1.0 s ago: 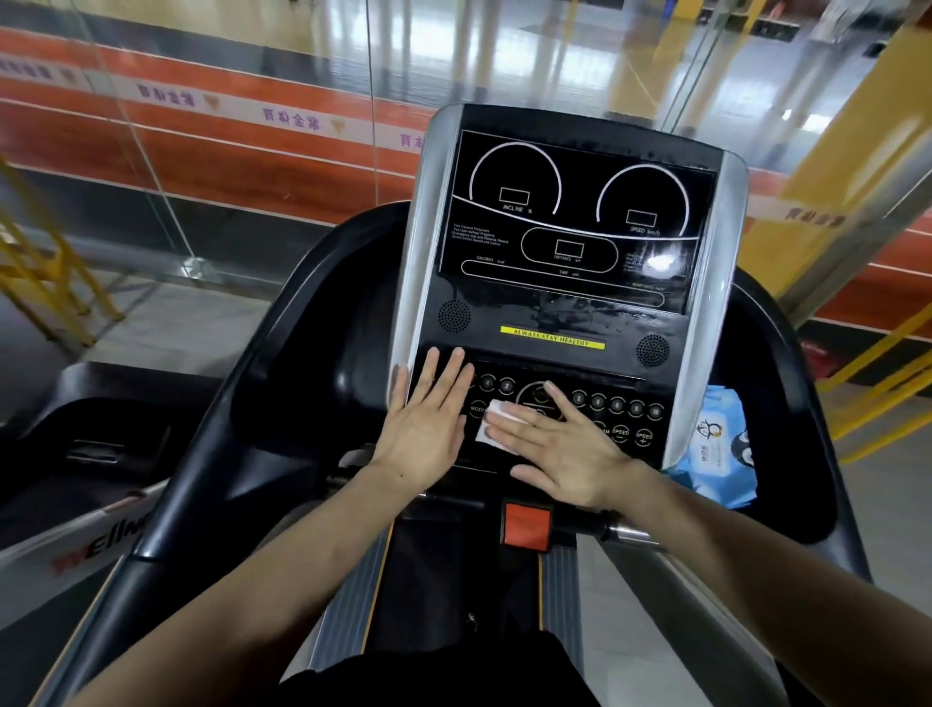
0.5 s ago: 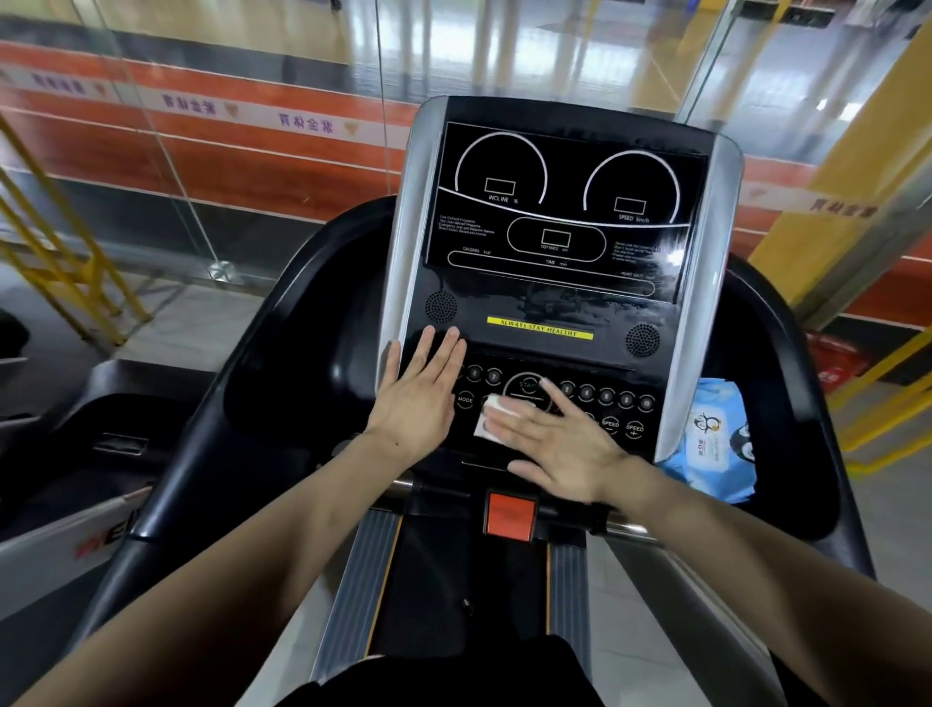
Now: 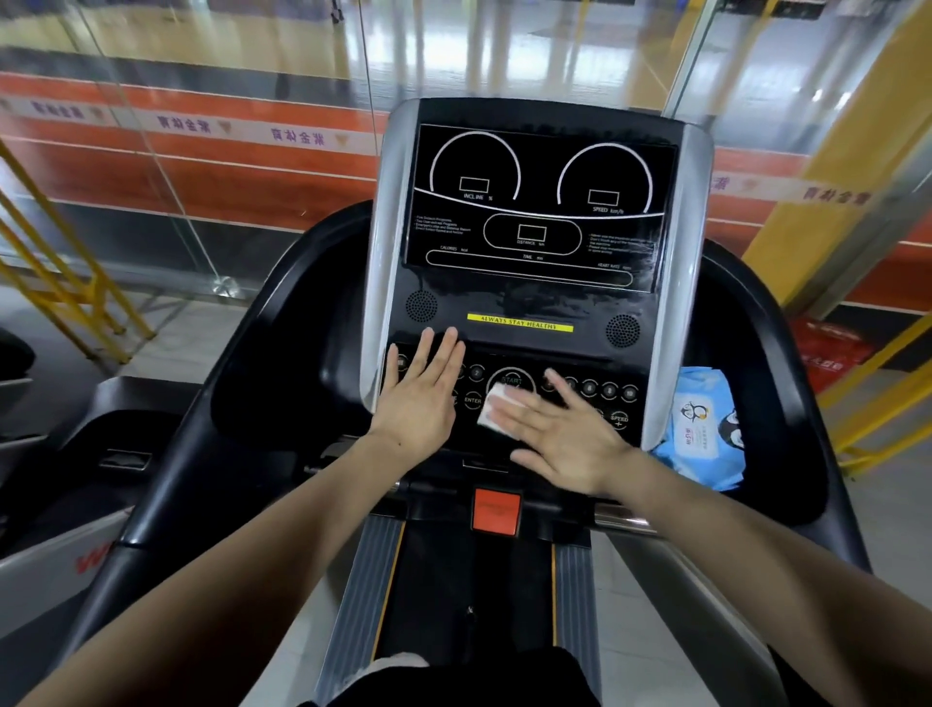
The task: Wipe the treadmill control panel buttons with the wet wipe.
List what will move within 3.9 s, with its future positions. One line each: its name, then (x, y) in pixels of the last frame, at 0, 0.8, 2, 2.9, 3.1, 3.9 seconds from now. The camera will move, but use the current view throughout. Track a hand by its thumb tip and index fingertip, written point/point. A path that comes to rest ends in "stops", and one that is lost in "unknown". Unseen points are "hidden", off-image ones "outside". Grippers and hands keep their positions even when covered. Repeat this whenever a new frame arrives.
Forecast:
white wet wipe: (501, 410) (525, 423) (569, 395) (599, 393) (586, 436) (627, 402)
left hand: (448, 392)/(454, 337) (471, 397)/(483, 338) (525, 397)/(529, 342) (541, 401)/(550, 344) stops
right hand: (516, 447)/(498, 403) (541, 470)/(519, 424) (575, 444)/(563, 395) (602, 442)/(592, 393) (600, 479)/(583, 432) (612, 439)/(625, 396)

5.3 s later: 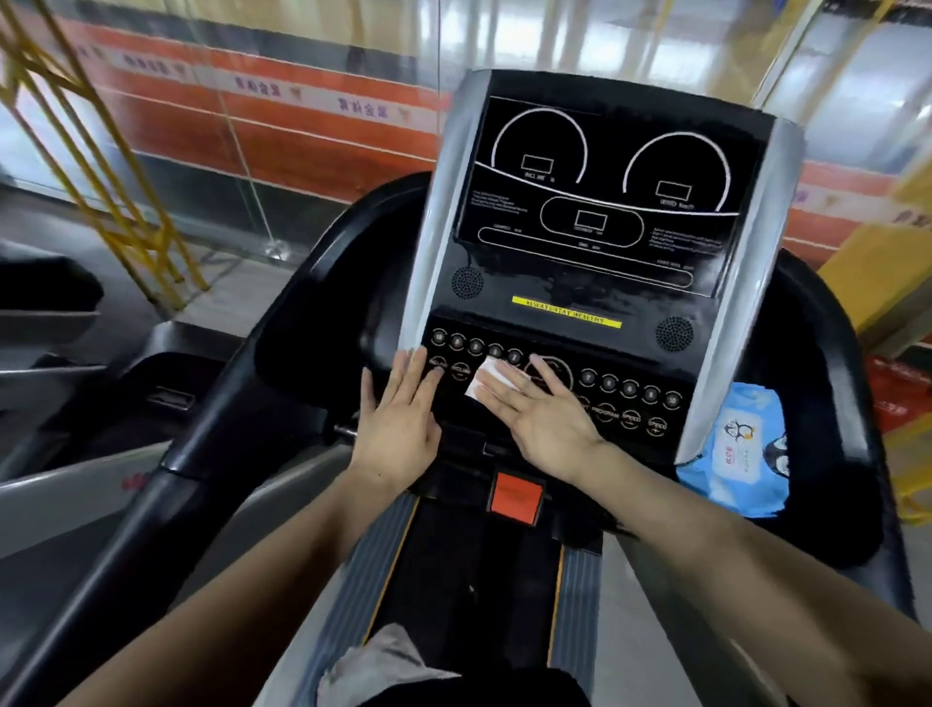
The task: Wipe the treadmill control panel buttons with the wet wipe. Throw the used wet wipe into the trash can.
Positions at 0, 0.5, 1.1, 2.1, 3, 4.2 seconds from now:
white wet wipe: (489, 380) (430, 370) (368, 389) hidden hidden outside
left hand: (425, 418)/(432, 367) (372, 415)/(373, 368) (325, 440)/(304, 386) unknown
right hand: (514, 418)/(480, 382) (453, 393)/(428, 374) (390, 392)/(375, 382) unknown

